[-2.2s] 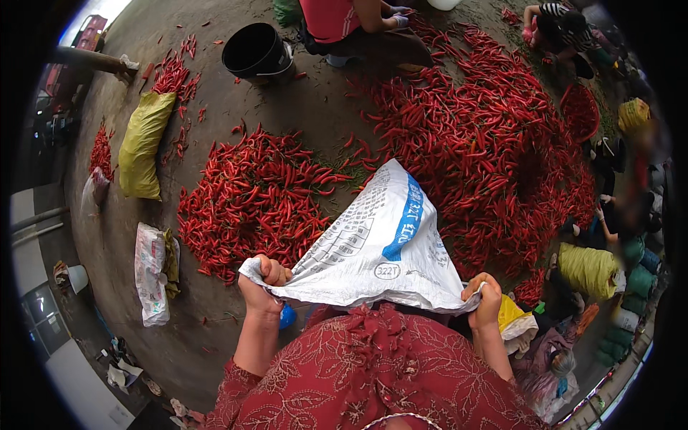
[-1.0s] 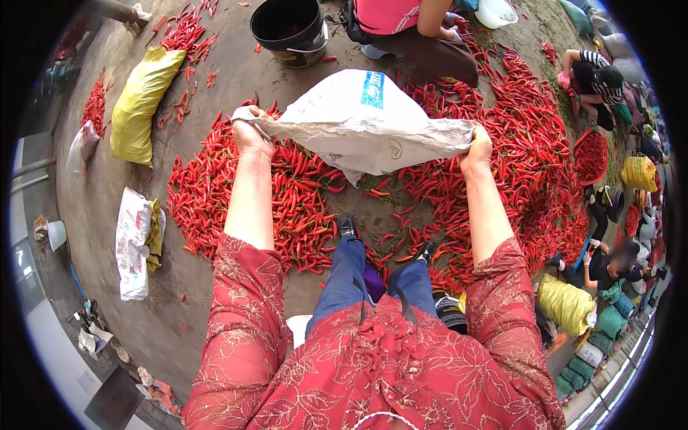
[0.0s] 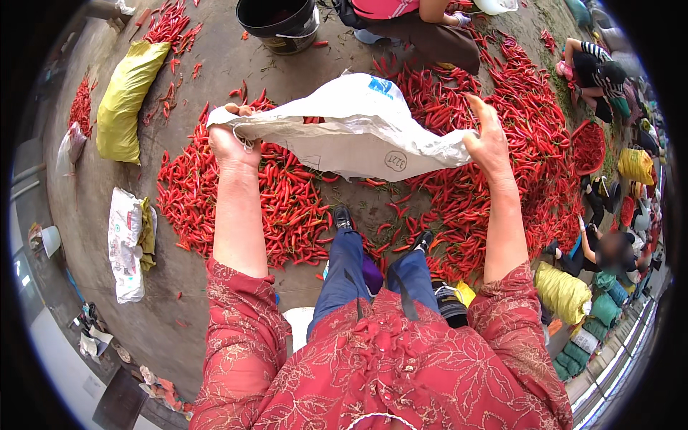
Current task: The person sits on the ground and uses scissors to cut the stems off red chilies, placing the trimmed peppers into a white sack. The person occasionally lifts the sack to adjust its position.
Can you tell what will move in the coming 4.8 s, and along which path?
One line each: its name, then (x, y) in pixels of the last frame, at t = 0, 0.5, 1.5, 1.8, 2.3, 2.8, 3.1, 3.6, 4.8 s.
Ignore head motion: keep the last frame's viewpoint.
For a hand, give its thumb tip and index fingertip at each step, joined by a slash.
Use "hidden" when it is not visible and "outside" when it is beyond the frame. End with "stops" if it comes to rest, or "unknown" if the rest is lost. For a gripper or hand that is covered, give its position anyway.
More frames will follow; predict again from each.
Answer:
white woven sack with blue print: (353, 131) (337, 140) (377, 137) (383, 136) (337, 127) (376, 147) (362, 141) (377, 155) (369, 153)
left hand: (222, 106)/(230, 108) (247, 130)/(240, 115) (342, 101)/(342, 97) (335, 72)/(329, 85) (397, 159)/(398, 133) (377, 197)/(364, 182) (345, 136)/(305, 118) (301, 111)/(312, 108) (346, 204)/(345, 199)
right hand: (471, 126)/(473, 98) (399, 118)/(393, 111) (388, 60)/(390, 38) (394, 153)/(393, 132) (379, 100)/(378, 97) (399, 64)/(388, 78) (412, 87)/(413, 96) (383, 155)/(388, 122) (447, 102)/(432, 103)

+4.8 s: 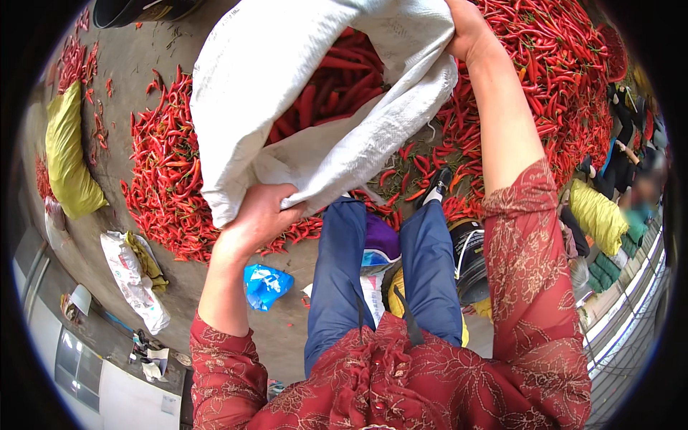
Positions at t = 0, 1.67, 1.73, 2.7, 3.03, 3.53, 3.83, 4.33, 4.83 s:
white woven sack with blue print: (317, 102) (301, 65) stops
stack of black buckets with white handle: (471, 263) hidden hidden (488, 278) stops
red-handled scissors: hidden hidden hidden hidden (448, 194) (439, 179) (456, 182) (546, 132) (554, 113)
left hand: (301, 211)/(299, 199) (380, 207)/(382, 177) (379, 201)/(379, 173) (382, 183)/(398, 170) (350, 172)/(355, 156) (375, 188)/(379, 177) (393, 181)/(396, 169) (458, 114)/(466, 100) (508, 75)/(509, 42)
right hand: outside (379, 243)/(373, 232) (381, 240)/(375, 229) (465, 251)/(467, 248) (432, 212)/(438, 208) (432, 184)/(442, 180) (451, 186)/(461, 184) (538, 133)/(551, 135) (538, 112)/(554, 114)

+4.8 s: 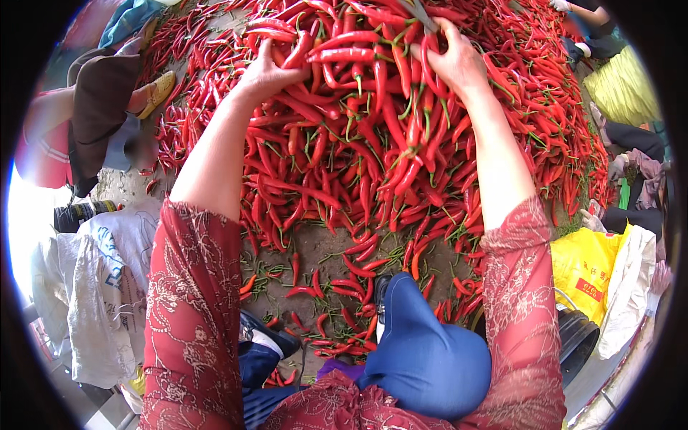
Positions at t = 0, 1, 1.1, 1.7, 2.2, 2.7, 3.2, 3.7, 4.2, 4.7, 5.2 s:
red-handled scissors: (428, 24) (341, 221) (385, 180) (398, 166) (434, 225) (413, 229) (342, 283) (343, 283) (350, 284) (350, 277) (332, 287)
small bunch of red chilies: hidden hidden hidden hidden hidden hidden hidden hidden hidden (257, 256) (290, 286)
left hand: (304, 76)/(271, 45) (303, 289)/(289, 260) (293, 313)/(284, 285) (334, 195)/(329, 161) (295, 287)/(300, 266) (316, 212)/(304, 197) (283, 261)/(279, 253) (315, 304)/(304, 287) (285, 245)/(287, 236) (275, 257)/(272, 250) (297, 280)/(307, 282)
right hand: (411, 55)/(435, 25) (361, 219)/(338, 197) (406, 194)/(396, 167) (405, 183)/(409, 153) (440, 239)/(444, 217) (402, 245)/(404, 222) (343, 297)/(339, 285) (340, 297)/(340, 279) (345, 294)/(346, 284) (346, 295)/(350, 270) (332, 307)/(334, 278)

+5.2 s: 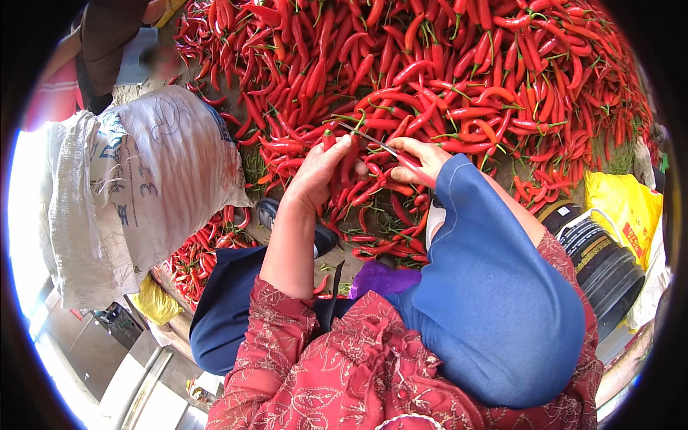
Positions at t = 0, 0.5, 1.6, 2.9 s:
red-handled scissors: (392, 153) (438, 120) (419, 151) (394, 130)
small bunch of red chilies: (340, 148) (362, 129) (365, 141) (337, 148)
left hand: (350, 138)/(361, 146) (381, 125)/(379, 135) (378, 142)/(380, 142) (358, 148)/(334, 141)
right hand: (392, 176)/(392, 147) (435, 136)/(430, 125) (416, 175)/(416, 145) (399, 148)/(402, 129)

